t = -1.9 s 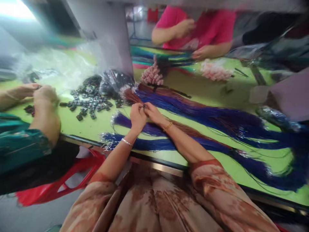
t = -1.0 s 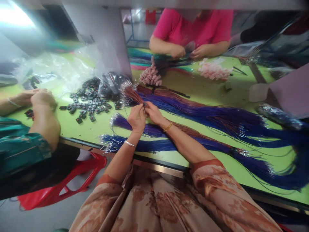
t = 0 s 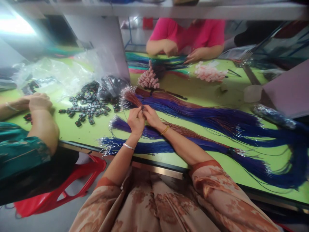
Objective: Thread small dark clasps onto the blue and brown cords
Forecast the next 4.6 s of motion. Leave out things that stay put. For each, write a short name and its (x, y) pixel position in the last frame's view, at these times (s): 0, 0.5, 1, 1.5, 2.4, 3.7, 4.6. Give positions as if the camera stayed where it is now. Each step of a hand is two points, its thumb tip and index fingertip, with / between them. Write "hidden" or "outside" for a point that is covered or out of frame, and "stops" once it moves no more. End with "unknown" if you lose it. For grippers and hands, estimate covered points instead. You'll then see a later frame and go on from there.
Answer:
brown cord bundle: (184, 131) (183, 132) (186, 133) (180, 131) (176, 127) (191, 127) (195, 129)
purple cord bundle: (153, 133) (153, 133) (153, 133) (153, 133) (153, 133) (175, 137) (171, 139)
blue cord bundle: (155, 148) (155, 148) (155, 148) (155, 148) (155, 148) (172, 151) (174, 150)
dark elastic band: (142, 108) (141, 113) (142, 111) (135, 124) hidden (145, 109) (145, 109)
left hand: (141, 110)/(143, 108) (138, 114)/(139, 114) (134, 117)/(135, 118) (131, 126)/(135, 127) (134, 126)/(135, 121) (166, 132)/(163, 122) (165, 159)/(165, 140)
right hand: (143, 111)/(140, 108) (141, 114)/(139, 113) (146, 102)/(151, 108) (138, 116)/(136, 113) (132, 113)/(131, 112) (228, 140)/(227, 144) (153, 127)/(152, 120)

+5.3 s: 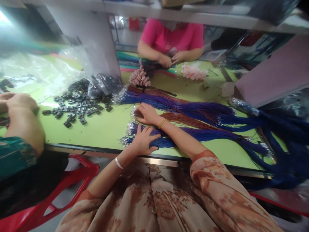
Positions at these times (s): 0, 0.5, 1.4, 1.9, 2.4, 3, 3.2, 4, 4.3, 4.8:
purple cord bundle: (163, 133) (161, 133) (162, 126) (167, 126) (167, 126) (167, 126) (167, 126) (165, 125) (168, 126) (162, 129)
blue cord bundle: (165, 142) (165, 142) (165, 143) (161, 143) (164, 149) (163, 148) (161, 147) (158, 145) (173, 146) (173, 146)
small dark clasp: hidden hidden hidden hidden hidden hidden hidden hidden (123, 131) (128, 141)
left hand: (157, 148)/(160, 135) (157, 147)/(160, 135) (149, 147)/(149, 145) (148, 147)/(145, 144) (147, 148)/(138, 141) (146, 150)/(138, 144) (146, 148)/(138, 142) (143, 146)/(138, 140) (122, 136)/(122, 134) (130, 143)/(125, 143)
right hand: (137, 119)/(138, 111) (138, 115)/(138, 110) (150, 124)/(150, 121) (170, 140)/(168, 140) (182, 145)/(183, 148) (149, 136)/(141, 132) (141, 130)/(136, 126) (131, 117)/(133, 116) (133, 119)/(132, 119) (128, 142)/(128, 143)

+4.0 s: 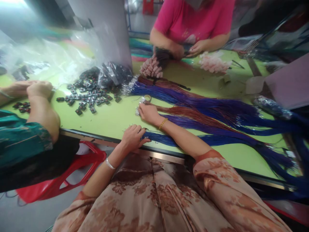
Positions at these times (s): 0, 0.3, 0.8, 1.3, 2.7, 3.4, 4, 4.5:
blue cord bundle: (165, 140) (181, 143) stops
small dark clasp: hidden (130, 123) (136, 133) (140, 134) (140, 137) (151, 158) stops
left hand: (149, 139)/(145, 133) (129, 128)/(129, 126) (137, 135)/(132, 135) (141, 143)/(137, 141) (139, 146)/(136, 136) (120, 151)/(124, 155) (95, 155)/(95, 156) (85, 124)/(87, 120)
right hand: (139, 109)/(140, 109) (141, 111)/(140, 111) (135, 134)/(135, 135) (137, 134)/(143, 137) (138, 137)/(142, 142) (141, 150)/(136, 152) (152, 128)/(151, 130) (152, 126)/(153, 128)

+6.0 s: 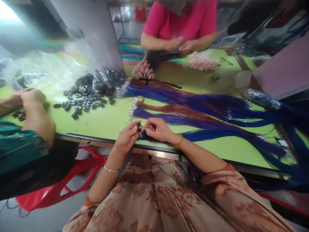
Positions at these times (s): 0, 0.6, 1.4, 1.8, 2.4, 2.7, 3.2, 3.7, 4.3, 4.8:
small dark clasp: (139, 127) (141, 129) (143, 128) (143, 128) (143, 128) (142, 125) (142, 126) stops
left hand: (139, 127)/(140, 122) (142, 128)/(140, 125) (145, 128)/(142, 125) (144, 128)/(142, 124) (146, 129)/(143, 125) (144, 126)/(142, 121) (142, 126)/(142, 122) (142, 127)/(142, 122) (145, 128)/(142, 124) (145, 127)/(142, 124)
right hand: (146, 129)/(147, 131) (145, 131)/(145, 132) (146, 111)/(147, 112) (146, 110)/(147, 112) (136, 105)/(137, 105) (141, 117)/(139, 118) (147, 126)/(149, 127) (150, 129)/(151, 131) (148, 128)/(150, 131) (147, 129)/(148, 132)

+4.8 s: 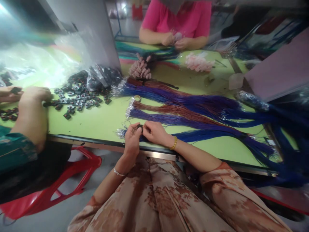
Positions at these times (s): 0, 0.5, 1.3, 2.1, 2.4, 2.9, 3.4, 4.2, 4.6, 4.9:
small dark clasp: (141, 128) (141, 125) (140, 125) (141, 126) (142, 126) (144, 127) (147, 141) (152, 165) stops
small dark clasp: hidden hidden hidden hidden hidden hidden hidden hidden (106, 103) (110, 112)
left hand: (142, 128)/(139, 124) (142, 124)/(139, 121) (142, 125)/(139, 122) (141, 125)/(140, 122) (141, 125)/(141, 122) (143, 127)/(141, 123) (170, 157)/(177, 153) (108, 108)/(109, 104) (109, 108)/(108, 105) (114, 114)/(110, 109)
right hand: (144, 130)/(146, 133) (145, 106)/(146, 107) (137, 105)/(139, 107) (146, 126)/(148, 126) (147, 126)/(148, 126) (147, 127)/(148, 128) (147, 121)/(148, 124) (144, 135)/(145, 133) (147, 130)/(149, 130) (136, 131)/(136, 132)

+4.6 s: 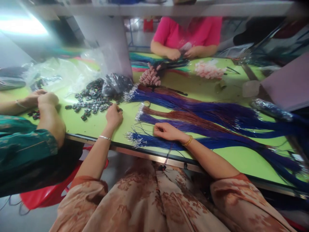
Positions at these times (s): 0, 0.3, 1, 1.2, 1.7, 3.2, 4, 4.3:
small dark clasp: (118, 106) (122, 115) (137, 133) (139, 134) (139, 134) (145, 137) (144, 133) (148, 134)
left hand: (120, 111)/(119, 109) (126, 117)/(122, 113) (137, 133)/(138, 128) (138, 134)/(139, 129) (139, 135)/(138, 131) (148, 141)/(147, 135) (144, 135)/(146, 134) (150, 137)/(151, 133)
right hand: (155, 134)/(157, 135) (145, 135)/(145, 136) (146, 136)/(148, 138) (148, 137)/(149, 139) (147, 137)/(149, 139) (150, 122)/(149, 123) (149, 115)/(150, 117) (150, 114)/(150, 116)

